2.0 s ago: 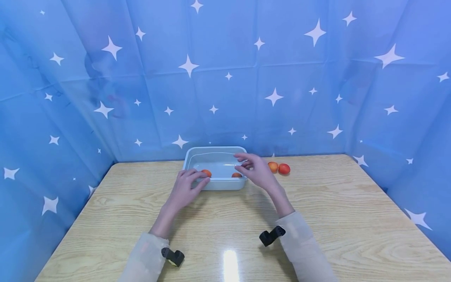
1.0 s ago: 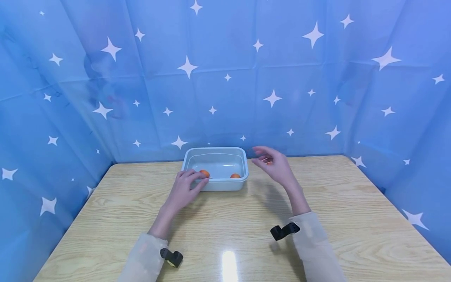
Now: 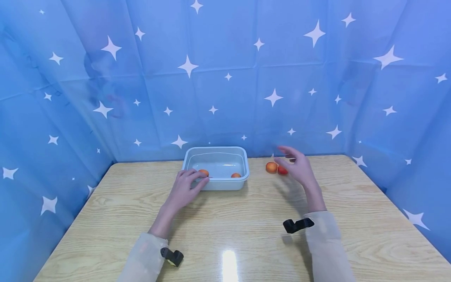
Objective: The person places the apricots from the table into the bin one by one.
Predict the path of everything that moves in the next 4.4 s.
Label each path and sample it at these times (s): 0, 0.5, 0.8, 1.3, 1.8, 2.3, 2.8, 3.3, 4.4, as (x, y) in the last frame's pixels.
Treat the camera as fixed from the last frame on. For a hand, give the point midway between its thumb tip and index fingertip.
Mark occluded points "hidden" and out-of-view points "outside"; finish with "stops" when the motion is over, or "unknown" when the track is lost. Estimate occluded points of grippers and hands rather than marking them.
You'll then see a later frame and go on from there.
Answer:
red apricot: (283, 169) (283, 169) (283, 169) (283, 169) (286, 171) (286, 164) (280, 159) (273, 154) (242, 157)
right hand: (282, 154) (286, 159) (286, 164) (288, 169) (291, 169) (291, 164) (285, 157) (277, 153) (246, 158)

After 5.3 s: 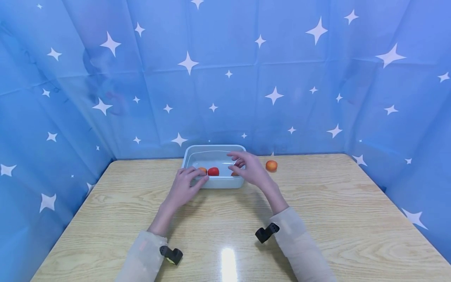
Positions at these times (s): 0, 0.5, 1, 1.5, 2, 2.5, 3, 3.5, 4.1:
right hand: (233, 162) (239, 158) (246, 155) (256, 152) (267, 151) (273, 156) (275, 163) (277, 166) (276, 159)

